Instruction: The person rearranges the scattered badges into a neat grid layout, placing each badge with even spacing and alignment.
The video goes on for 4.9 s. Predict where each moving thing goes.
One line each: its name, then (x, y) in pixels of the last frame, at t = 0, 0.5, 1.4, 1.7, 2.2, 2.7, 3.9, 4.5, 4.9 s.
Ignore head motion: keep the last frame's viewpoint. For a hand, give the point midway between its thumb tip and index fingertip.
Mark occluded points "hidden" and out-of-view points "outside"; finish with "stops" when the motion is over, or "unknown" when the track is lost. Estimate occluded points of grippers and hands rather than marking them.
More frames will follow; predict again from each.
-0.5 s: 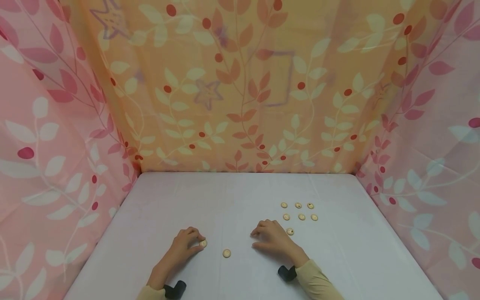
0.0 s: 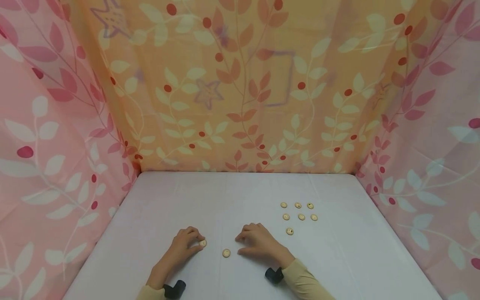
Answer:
small round gold badge: (227, 253) (227, 253) (226, 251) (228, 250) (236, 248) (246, 246) (282, 237) (299, 234) (309, 231)
right hand: (236, 249) (227, 254) (224, 255) (225, 254) (233, 252) (244, 249) (281, 240) (298, 236) (309, 234)

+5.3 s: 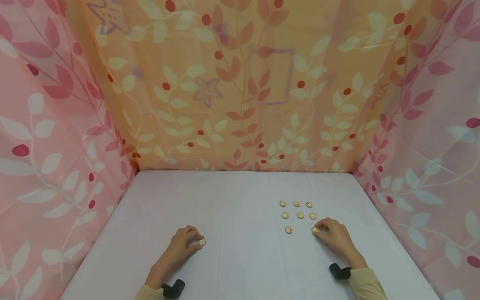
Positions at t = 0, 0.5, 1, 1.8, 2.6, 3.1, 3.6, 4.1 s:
small round gold badge: (202, 242) (202, 242) (211, 241) (237, 238) (269, 234) (286, 231) (299, 229) (303, 230)
left hand: (200, 245) (201, 245) (210, 243) (237, 239) (269, 237) (287, 234) (299, 231) (305, 231)

